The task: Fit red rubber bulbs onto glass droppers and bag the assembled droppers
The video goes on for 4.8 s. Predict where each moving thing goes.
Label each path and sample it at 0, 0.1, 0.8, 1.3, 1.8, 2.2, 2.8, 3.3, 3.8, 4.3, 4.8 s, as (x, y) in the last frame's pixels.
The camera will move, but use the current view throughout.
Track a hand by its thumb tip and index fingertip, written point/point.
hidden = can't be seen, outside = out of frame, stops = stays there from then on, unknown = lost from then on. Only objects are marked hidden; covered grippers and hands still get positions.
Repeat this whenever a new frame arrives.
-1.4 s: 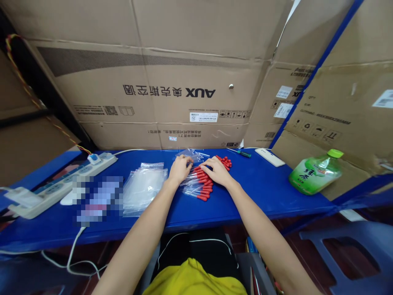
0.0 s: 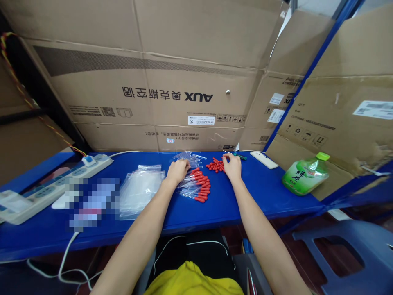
red rubber bulb: (226, 157) (225, 155) (210, 162) (209, 159) (206, 160) (205, 162) (204, 164) (207, 162) (206, 163) (206, 164) (205, 159)
left hand: (189, 166)/(189, 168) (189, 164)/(189, 167) (192, 156)/(192, 160) (200, 161)/(201, 162) (201, 161)/(202, 163) (202, 163)/(204, 166) (201, 166)/(201, 169) (197, 164)/(197, 168) (199, 164)/(199, 169) (199, 166)/(199, 171) (194, 152)/(194, 156)
right hand: (225, 157)/(222, 157) (224, 156)/(222, 155) (206, 160)/(203, 160) (205, 161)/(204, 159) (204, 161)/(205, 161) (204, 162)/(204, 162) (202, 165)/(202, 165) (206, 161)/(205, 160) (205, 164)/(204, 162) (204, 165)/(203, 164) (204, 162)/(205, 158)

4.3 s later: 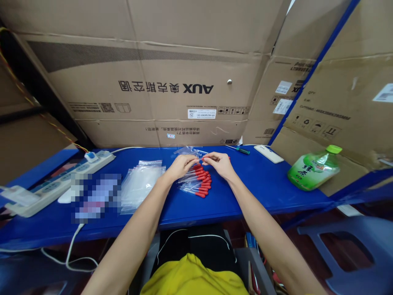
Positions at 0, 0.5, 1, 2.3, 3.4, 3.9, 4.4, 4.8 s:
red rubber bulb: (206, 159) (205, 153) (198, 157) (194, 159) stops
clear glass dropper tube: (198, 160) (195, 151) (191, 153) (187, 156) stops
left hand: (199, 160)/(200, 166) (193, 147)/(194, 151) (180, 144)/(181, 149) (179, 143)/(181, 153) stops
right hand: (204, 159)/(204, 158) (204, 156)/(206, 153) (198, 160)/(200, 158) (194, 162)/(195, 161) stops

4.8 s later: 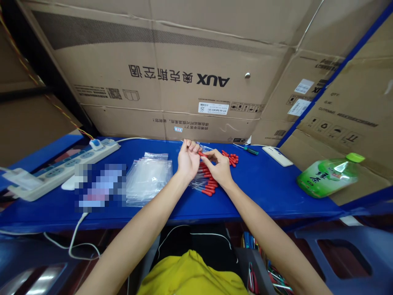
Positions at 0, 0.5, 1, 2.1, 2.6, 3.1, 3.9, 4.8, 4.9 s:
red rubber bulb: (202, 154) (200, 157) (198, 159) (214, 150) (215, 148) (211, 151) (208, 155) (202, 157) (197, 159)
clear glass dropper tube: (193, 152) (191, 155) (190, 158) (203, 151) (204, 147) (201, 148) (198, 152) (193, 154) (189, 157)
left hand: (186, 139)/(188, 146) (178, 138)/(178, 152) (180, 139)/(179, 153) (167, 135)/(170, 139) (198, 141)/(196, 146) (189, 133)/(196, 143) (187, 137)/(188, 149) (180, 135)/(180, 150) (181, 135)/(177, 150)
right hand: (203, 157)/(203, 157) (201, 159)/(202, 159) (200, 162)/(200, 162) (213, 151)/(212, 150) (216, 150)/(217, 147) (211, 153)/(212, 151) (209, 156)/(209, 157) (205, 159)/(206, 161) (201, 161)/(202, 163)

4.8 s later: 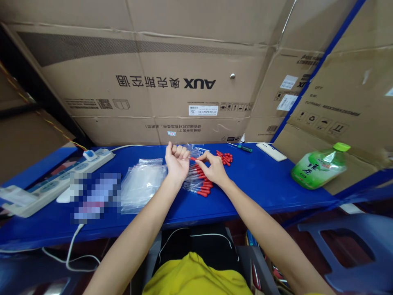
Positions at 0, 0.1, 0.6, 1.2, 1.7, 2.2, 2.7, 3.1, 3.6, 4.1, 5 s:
red rubber bulb: (194, 159) (190, 161) (194, 161) (204, 157) (204, 157) (202, 157) (201, 163) hidden hidden hidden hidden
clear glass dropper tube: (185, 157) (181, 161) (184, 158) (196, 157) (196, 158) (195, 158) (191, 165) hidden hidden hidden hidden
left hand: (172, 139)/(173, 154) (173, 140)/(170, 155) (167, 138)/(162, 150) (198, 158)/(201, 158) (200, 159)/(200, 162) (200, 157)/(201, 162) (192, 156)/(194, 159) (189, 162)/(189, 162) (184, 156)/(189, 150) (189, 151)/(190, 153) (192, 153)/(193, 157)
right hand: (197, 161)/(199, 163) (194, 163)/(195, 166) (197, 162)/(198, 165) (205, 157)/(205, 156) (202, 158)/(202, 157) (203, 155)/(202, 159) (200, 161)/(199, 160) (215, 151)/(210, 152) (231, 152)/(229, 151) (226, 155)/(226, 154) (236, 153)/(233, 151)

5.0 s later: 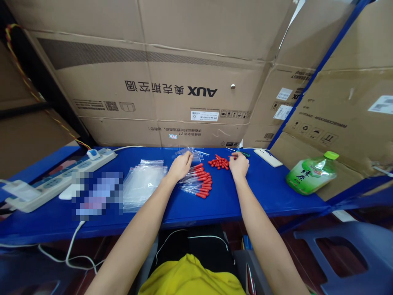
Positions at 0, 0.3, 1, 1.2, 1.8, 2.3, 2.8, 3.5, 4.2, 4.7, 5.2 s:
red rubber bulb: (235, 157) (221, 152) (207, 158) (207, 157) (206, 160) stops
clear glass dropper tube: (190, 154) (193, 155) (198, 156) (199, 156) (198, 160) stops
left hand: (192, 156)/(193, 160) (196, 157)/(195, 163) (200, 156)/(200, 163) (201, 157)/(200, 164) (202, 161)/(201, 168) (200, 163)/(199, 168) (200, 162)/(200, 163) stops
right hand: (234, 158)/(231, 155) (219, 155)/(217, 152) (205, 158)/(204, 157) (206, 158)/(205, 157) (204, 159)/(205, 159) (203, 162)/(203, 162) (205, 160)/(204, 158) (205, 161)/(206, 160) (205, 161)/(205, 159) (204, 163)/(204, 161) (206, 160)/(206, 157)

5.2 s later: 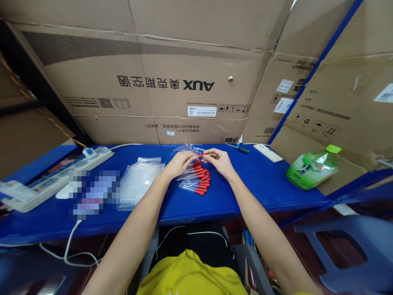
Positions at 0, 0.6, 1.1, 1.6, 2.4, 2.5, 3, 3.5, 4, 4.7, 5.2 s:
red rubber bulb: (202, 156) (202, 158) (202, 157) (202, 158) (202, 158) (202, 159) (199, 160) (197, 163) hidden hidden hidden
clear glass dropper tube: (194, 158) (193, 160) (194, 159) (194, 160) (194, 160) (193, 160) (191, 162) (188, 166) hidden hidden hidden
clear glass dropper tube: hidden hidden hidden hidden hidden hidden hidden hidden hidden (184, 141) (174, 141)
left hand: (197, 157)/(199, 162) (199, 159)/(199, 164) (199, 158)/(200, 160) (198, 159)/(194, 165) (199, 158)/(195, 165) (199, 159)/(194, 165) (197, 160)/(195, 163) (190, 152)/(190, 154) (194, 157)/(196, 158) (185, 139)/(186, 139) (171, 139)/(178, 142)
right hand: (204, 156)/(204, 154) (203, 158)/(205, 157) (204, 157)/(204, 155) (204, 157)/(206, 157) (203, 158)/(205, 158) (203, 159)/(205, 158) (201, 159)/(200, 157) (197, 163)/(196, 163) (230, 148)/(226, 149) (226, 149)/(226, 151) (220, 161)/(223, 157)

